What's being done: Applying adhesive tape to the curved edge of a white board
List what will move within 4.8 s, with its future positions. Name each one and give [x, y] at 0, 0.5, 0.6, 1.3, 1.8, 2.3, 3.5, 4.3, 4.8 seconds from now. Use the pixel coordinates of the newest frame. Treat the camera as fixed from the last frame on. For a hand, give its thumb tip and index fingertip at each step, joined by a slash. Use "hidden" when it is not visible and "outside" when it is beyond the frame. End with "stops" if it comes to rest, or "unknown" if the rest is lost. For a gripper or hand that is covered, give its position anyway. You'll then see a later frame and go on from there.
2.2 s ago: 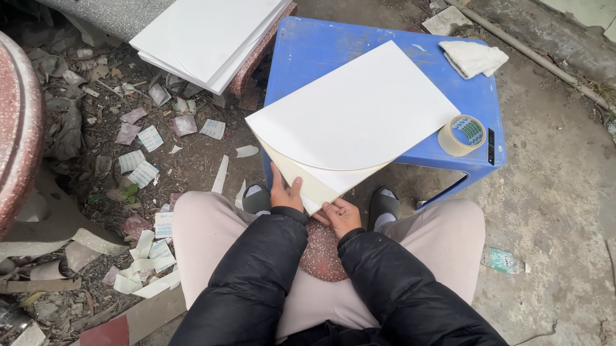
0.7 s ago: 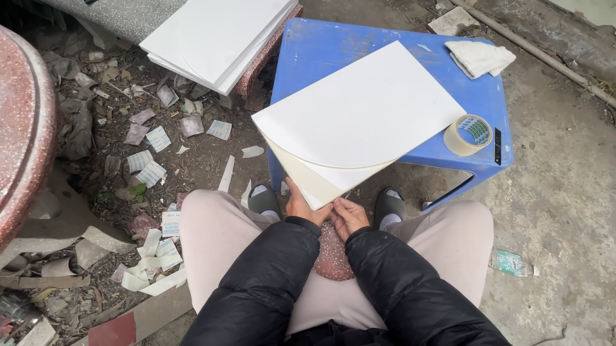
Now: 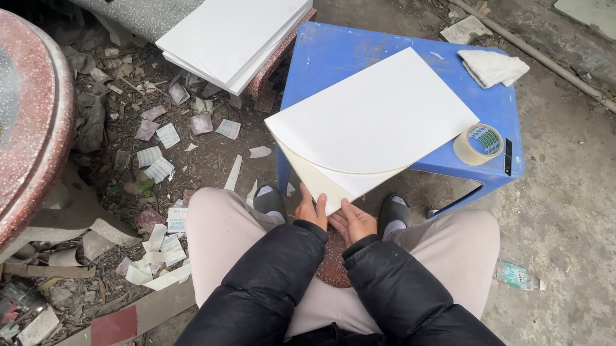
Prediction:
roll of beige masking tape: [478, 144] [478, 144] [478, 144] [383, 196] [379, 195] [388, 193] [386, 196] stops
left hand: [321, 194]/[300, 184] [306, 183]/[288, 175] [310, 179]/[296, 167] [362, 203]/[363, 181] [375, 211]/[373, 193] [362, 201]/[364, 193] [360, 200]/[356, 198] [360, 204]/[352, 193] [357, 203]/[359, 199]
right hand: [341, 199]/[337, 202] [455, 178]/[465, 156] [479, 167]/[483, 149] [379, 213]/[387, 192] [370, 218]/[377, 193] [375, 214]/[386, 190] [371, 215]/[379, 203] stops

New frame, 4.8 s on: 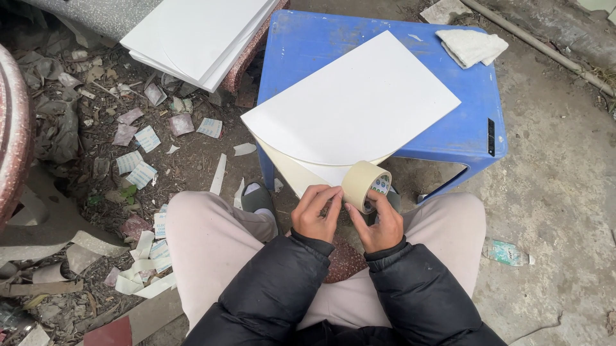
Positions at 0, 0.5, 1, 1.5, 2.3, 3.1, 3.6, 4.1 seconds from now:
left hand: [338, 192]/[340, 187] [346, 196]/[343, 195] [345, 196]/[345, 200] [349, 197]/[347, 193] [353, 196]/[357, 188] [345, 197]/[343, 196] [345, 198]/[345, 191] [347, 197]/[349, 194]

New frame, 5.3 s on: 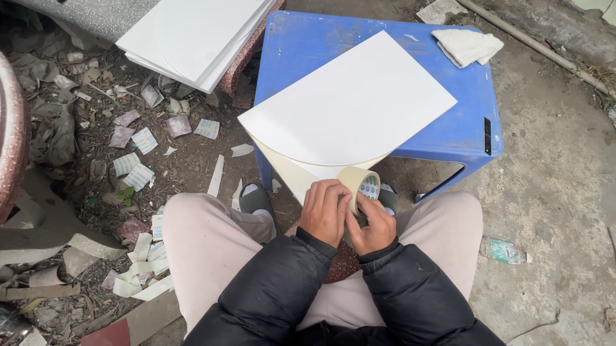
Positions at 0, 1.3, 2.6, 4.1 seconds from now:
roll of beige masking tape: [359, 187] [344, 206] [387, 193] [510, 135]
strip of masking tape: hidden hidden [288, 181] [424, 135]
left hand: [349, 195]/[347, 196] [330, 197]/[322, 201] [215, 161]/[207, 164] [423, 178]/[398, 125]
right hand: [349, 207]/[355, 191] [329, 216]/[342, 209] [369, 182]/[391, 194] [466, 144]/[497, 176]

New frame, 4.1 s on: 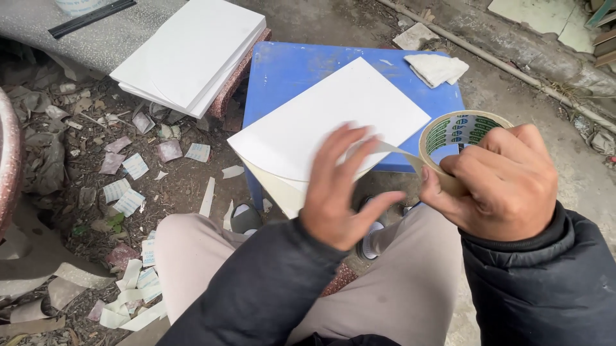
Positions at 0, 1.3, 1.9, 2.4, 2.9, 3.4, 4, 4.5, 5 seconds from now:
roll of beige masking tape: [462, 146] [427, 177] [434, 143] [437, 137] stops
strip of masking tape: [393, 150] hidden [295, 174] [362, 216] [363, 224] [322, 200] [313, 194] stops
left hand: [395, 188]/[368, 141] [406, 169]/[407, 168] [303, 148]/[283, 112] [361, 228]/[378, 188] [343, 249]/[349, 217] [264, 201]/[259, 201] [255, 179]/[250, 184] [257, 176]/[250, 179] [261, 175]/[252, 178]
right hand: [428, 156]/[457, 183] [427, 161]/[431, 176] [431, 149]/[438, 145] [361, 210]/[365, 178] [389, 198]/[395, 184] [384, 187]/[387, 183] [370, 194]/[373, 192] [376, 202]/[377, 199] [374, 203]/[375, 199]

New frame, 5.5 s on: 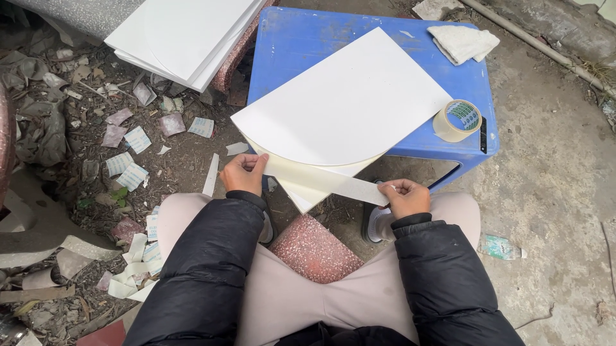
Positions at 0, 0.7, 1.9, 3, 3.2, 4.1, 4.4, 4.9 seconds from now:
left hand: [266, 155]/[257, 158] [264, 155]/[256, 161] [260, 173]/[255, 180] [257, 158]/[250, 163] stops
right hand: [382, 188]/[383, 185] [386, 184]/[388, 183] [383, 163]/[387, 161] [381, 176]/[385, 176] stops

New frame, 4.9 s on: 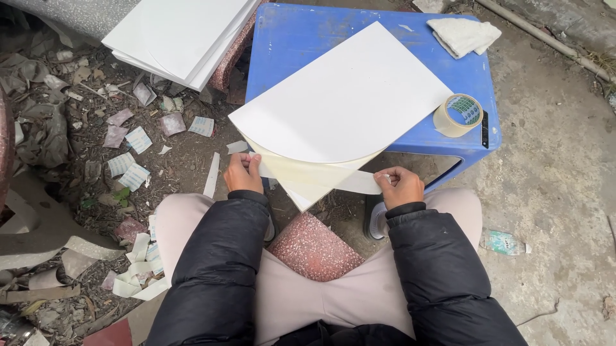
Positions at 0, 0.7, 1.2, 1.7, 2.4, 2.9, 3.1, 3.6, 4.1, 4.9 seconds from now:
left hand: [258, 154]/[250, 159] [253, 157]/[241, 152] [305, 178]/[290, 161] [280, 168]/[271, 156] [336, 201]/[324, 175] [335, 196]/[345, 174] [329, 195]/[347, 178] [337, 198]/[339, 184] [356, 171]/[354, 167] [356, 166]/[356, 168]
right hand: [379, 175]/[381, 173] [376, 174]/[380, 174] [375, 173]/[378, 174] [375, 174]/[378, 175] [372, 171]/[373, 171] [367, 164]/[365, 164] [368, 166]/[367, 165] [365, 169]/[366, 167] [362, 168]/[362, 165] [354, 176]/[352, 174]

